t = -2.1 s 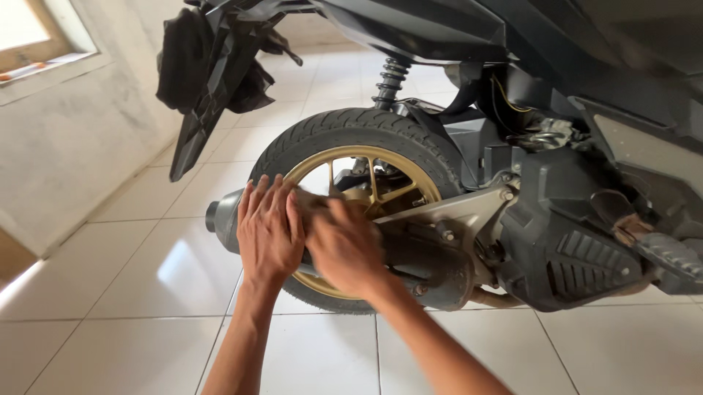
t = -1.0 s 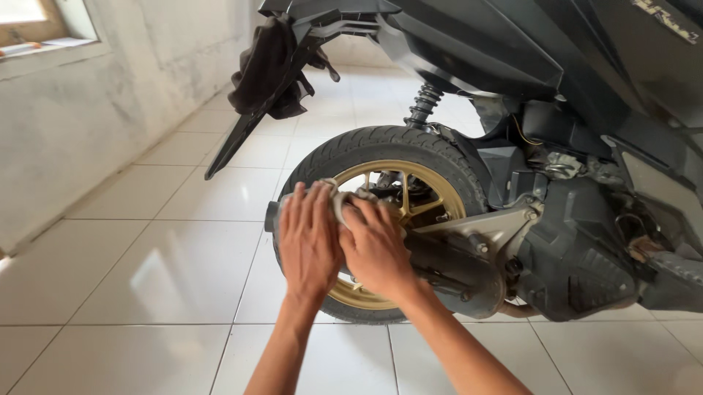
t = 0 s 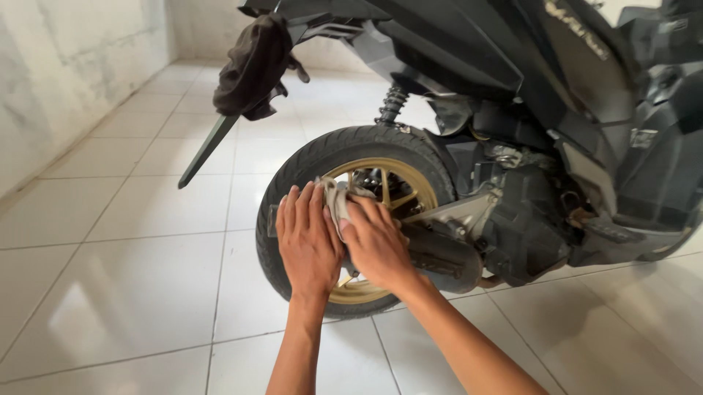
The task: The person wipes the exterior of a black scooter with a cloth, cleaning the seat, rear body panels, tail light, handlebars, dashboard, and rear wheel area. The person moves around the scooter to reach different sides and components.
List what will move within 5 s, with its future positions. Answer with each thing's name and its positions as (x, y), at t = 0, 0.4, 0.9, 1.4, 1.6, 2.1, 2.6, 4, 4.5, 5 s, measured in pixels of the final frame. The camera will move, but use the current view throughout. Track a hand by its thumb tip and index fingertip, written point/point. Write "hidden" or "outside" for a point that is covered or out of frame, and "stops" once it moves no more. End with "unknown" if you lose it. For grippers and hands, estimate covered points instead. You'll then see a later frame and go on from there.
beige cleaning cloth: (341, 201) (349, 210) (422, 225) (395, 218) (438, 229) (441, 228) (472, 243) (523, 221) (522, 208) (526, 219)
left hand: (323, 210)/(315, 185) (331, 211)/(323, 188) (351, 210)/(338, 187) (397, 214)/(373, 210) (399, 216)/(385, 208) (435, 229)/(410, 214) (449, 233)/(423, 219) (460, 233)/(434, 219) (471, 233)/(451, 224) (480, 248)/(459, 222)
right hand: (348, 224)/(347, 205) (356, 231)/(357, 213) (426, 234)/(425, 228) (411, 238)/(402, 223) (447, 245)/(442, 240) (446, 245)/(438, 233) (488, 262)/(482, 252) (536, 243)/(523, 217) (520, 227)/(514, 204) (537, 238)/(528, 214)

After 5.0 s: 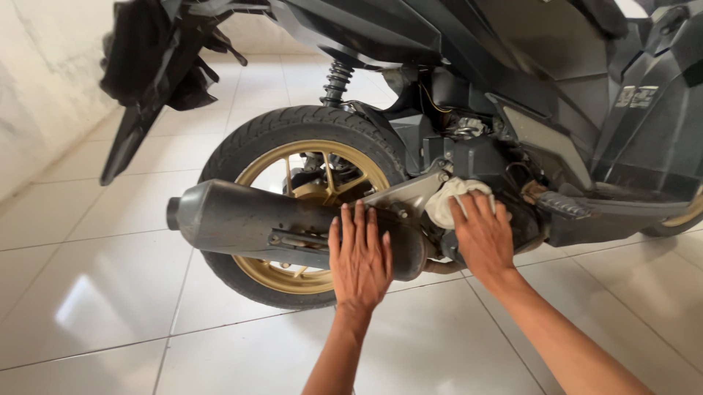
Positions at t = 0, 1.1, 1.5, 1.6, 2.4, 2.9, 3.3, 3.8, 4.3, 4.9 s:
beige cleaning cloth: (453, 202) (388, 231) (400, 236) (403, 246) (505, 158) (557, 103) (561, 69) (564, 78) (573, 114) (544, 70)
left hand: (385, 235)/(367, 207) (356, 262)/(336, 229) (359, 260)/(338, 233) (360, 259)/(339, 232) (388, 230)/(362, 213) (508, 170)/(482, 142) (542, 124)/(520, 85) (535, 109)/(523, 66) (532, 100)/(513, 62) (521, 93)/(509, 55)
right hand: (465, 223)/(454, 197) (393, 231)/(387, 219) (398, 252)/(392, 230) (401, 258)/(398, 237) (511, 156)/(514, 135) (546, 123)/(549, 91) (538, 92)/(554, 52) (544, 100)/(560, 63) (562, 126)/(572, 101) (532, 92)/(541, 57)

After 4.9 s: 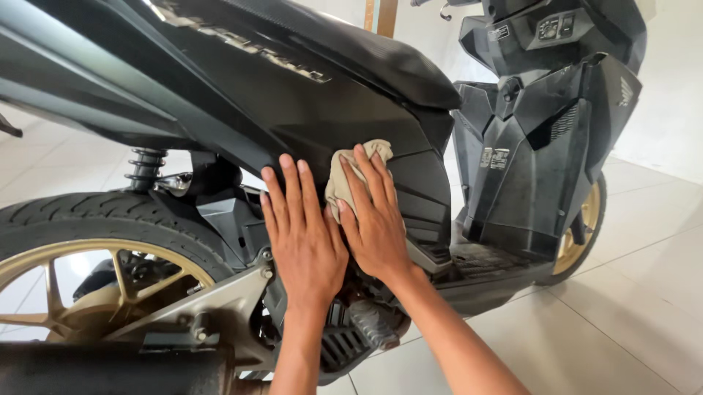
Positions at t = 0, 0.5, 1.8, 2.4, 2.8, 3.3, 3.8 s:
beige cleaning cloth: (355, 173) (430, 167) (436, 132) (412, 165) (436, 187) (383, 169) (425, 186)
left hand: (326, 205)/(299, 162) (351, 200)/(311, 158) (357, 197)/(308, 158) (353, 198)/(307, 155) (358, 203)/(318, 158) (354, 215)/(328, 169) (350, 216)/(330, 172)
right hand: (345, 199)/(349, 158) (419, 178)/(440, 148) (435, 130)/(441, 118) (390, 186)/(408, 148) (415, 203)/(433, 169) (363, 203)/(366, 160) (402, 201)/(418, 166)

